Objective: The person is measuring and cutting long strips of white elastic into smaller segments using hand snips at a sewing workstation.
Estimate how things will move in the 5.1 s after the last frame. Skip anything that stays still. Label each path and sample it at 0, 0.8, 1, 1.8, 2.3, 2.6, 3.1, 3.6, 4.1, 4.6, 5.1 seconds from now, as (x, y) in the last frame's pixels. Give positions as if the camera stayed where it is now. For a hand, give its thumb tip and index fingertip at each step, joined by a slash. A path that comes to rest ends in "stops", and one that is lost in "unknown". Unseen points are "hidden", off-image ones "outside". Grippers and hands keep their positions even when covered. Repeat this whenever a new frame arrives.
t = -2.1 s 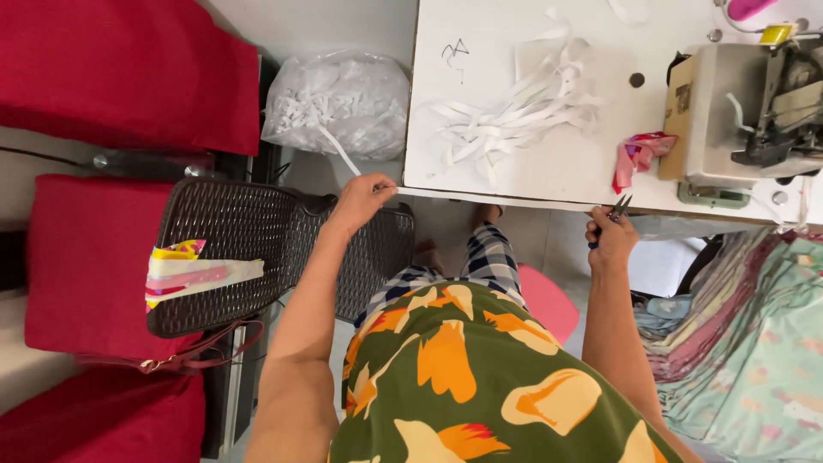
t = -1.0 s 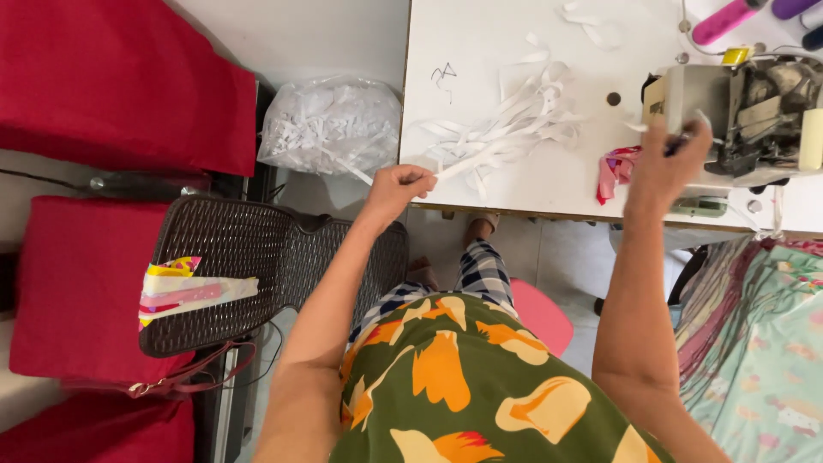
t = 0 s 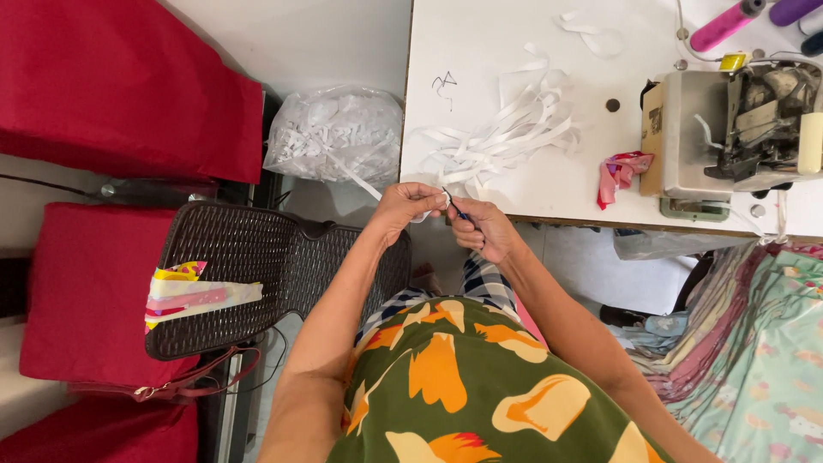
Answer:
dark hand snips: (458, 211) (599, 226) (598, 229) (598, 229) (600, 228) (640, 187) (480, 227) (473, 217) (477, 206) (620, 216) (600, 228)
long white elastic strip: (440, 198) (455, 226) (459, 226) (441, 212) (440, 212) (436, 185) (451, 189) (450, 194) (446, 210) (458, 218) (460, 215)
left hand: (444, 199)/(443, 193) (416, 236)/(412, 233) (417, 231)/(415, 230) (400, 213)/(398, 210) (394, 212)/(395, 210) (409, 200)/(408, 205) (447, 194)/(448, 187) (452, 203)/(446, 189) (452, 208)/(446, 194) (414, 230)/(410, 225) (411, 220)/(409, 218)
right hand: (455, 198)/(450, 212) (577, 221)/(584, 224) (579, 226)/(585, 229) (579, 225)/(585, 227) (579, 225)/(585, 228) (618, 181)/(621, 192) (474, 203)/(462, 210) (465, 196)/(456, 212) (456, 212)/(461, 209) (589, 213)/(600, 212) (580, 225)/(585, 228)

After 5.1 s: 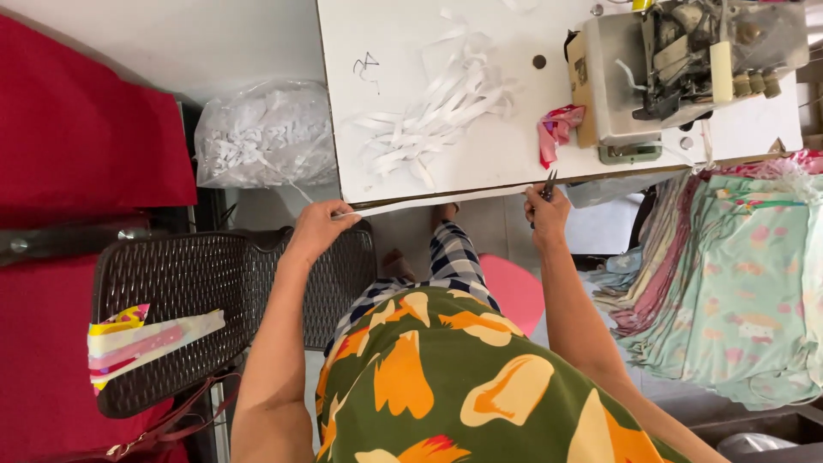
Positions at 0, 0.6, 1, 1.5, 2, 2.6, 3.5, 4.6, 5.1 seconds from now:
dark hand snips: (548, 189) (550, 189) (551, 188) (577, 139) (417, 207) (409, 203) (551, 197) (552, 185) (549, 184)
long white elastic strip: (409, 203) (393, 205) (389, 205) (375, 180) (386, 178) (383, 190) (404, 215) (404, 205) (390, 204)
left hand: (358, 219)/(356, 218) (344, 217)/(342, 214) (338, 215)/(341, 212) (352, 196)/(356, 200) (385, 184)/(385, 176) (386, 190)/(382, 180) (355, 233)/(351, 230) (352, 219)/(350, 215) (343, 214)/(340, 209)
right hand: (528, 190)/(534, 192) (529, 189)/(536, 189) (528, 191)/(534, 192) (554, 141)/(561, 144) (411, 192)/(400, 200) (397, 186)/(395, 201) (529, 197)/(532, 199) (530, 188)/(536, 190) (529, 189)/(533, 190)

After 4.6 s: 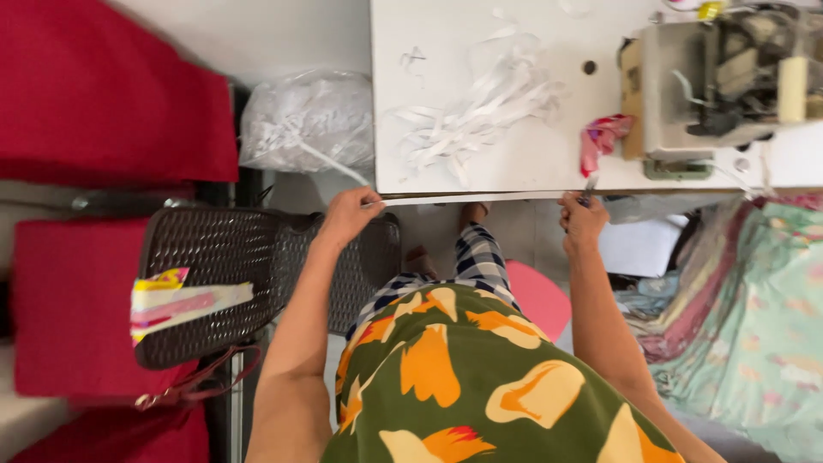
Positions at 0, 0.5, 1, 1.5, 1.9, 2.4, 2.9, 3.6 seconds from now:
dark hand snips: (588, 194) (585, 193) (596, 173) (478, 209) (448, 200) (446, 199) (513, 175) (582, 196)
long white elastic strip: (435, 199) (421, 197) (425, 193) (420, 169) (423, 183) (419, 186) (438, 199) (439, 198)
left hand: (383, 208)/(381, 203) (374, 201)/(372, 197) (375, 194)/(376, 192) (418, 174)/(418, 165) (423, 181)/(417, 170) (421, 184)/(411, 171) (425, 213)/(425, 206) (390, 204)/(388, 205)
right hand: (565, 195)/(571, 198) (563, 196)/(567, 198) (574, 174)/(578, 180) (465, 178)/(459, 177) (439, 184)/(430, 192) (434, 181)/(431, 192) (488, 186)/(495, 185) (563, 195)/(567, 197)

